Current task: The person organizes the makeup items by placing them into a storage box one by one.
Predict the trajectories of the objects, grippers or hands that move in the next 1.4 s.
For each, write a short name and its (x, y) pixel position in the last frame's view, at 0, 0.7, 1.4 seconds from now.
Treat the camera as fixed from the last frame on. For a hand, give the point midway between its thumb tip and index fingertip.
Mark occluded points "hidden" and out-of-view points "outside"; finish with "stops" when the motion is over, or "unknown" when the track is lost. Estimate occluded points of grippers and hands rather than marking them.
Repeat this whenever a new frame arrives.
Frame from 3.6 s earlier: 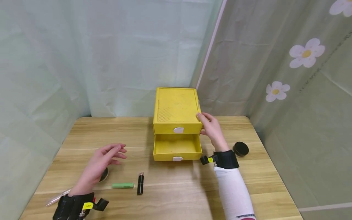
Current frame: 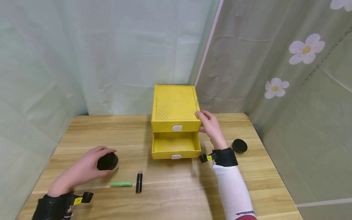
round black-lidded powder jar: (108, 162) (138, 151) (166, 146)
left hand: (108, 164) (138, 152) (165, 147)

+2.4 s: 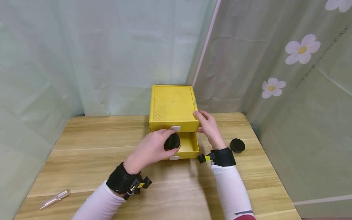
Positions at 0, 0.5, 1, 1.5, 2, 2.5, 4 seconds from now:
round black-lidded powder jar: (172, 142) (167, 143) (164, 144) (165, 148) (162, 149) stops
left hand: (171, 142) (165, 144) (162, 148) (158, 152) (155, 151) (156, 152) (145, 107)

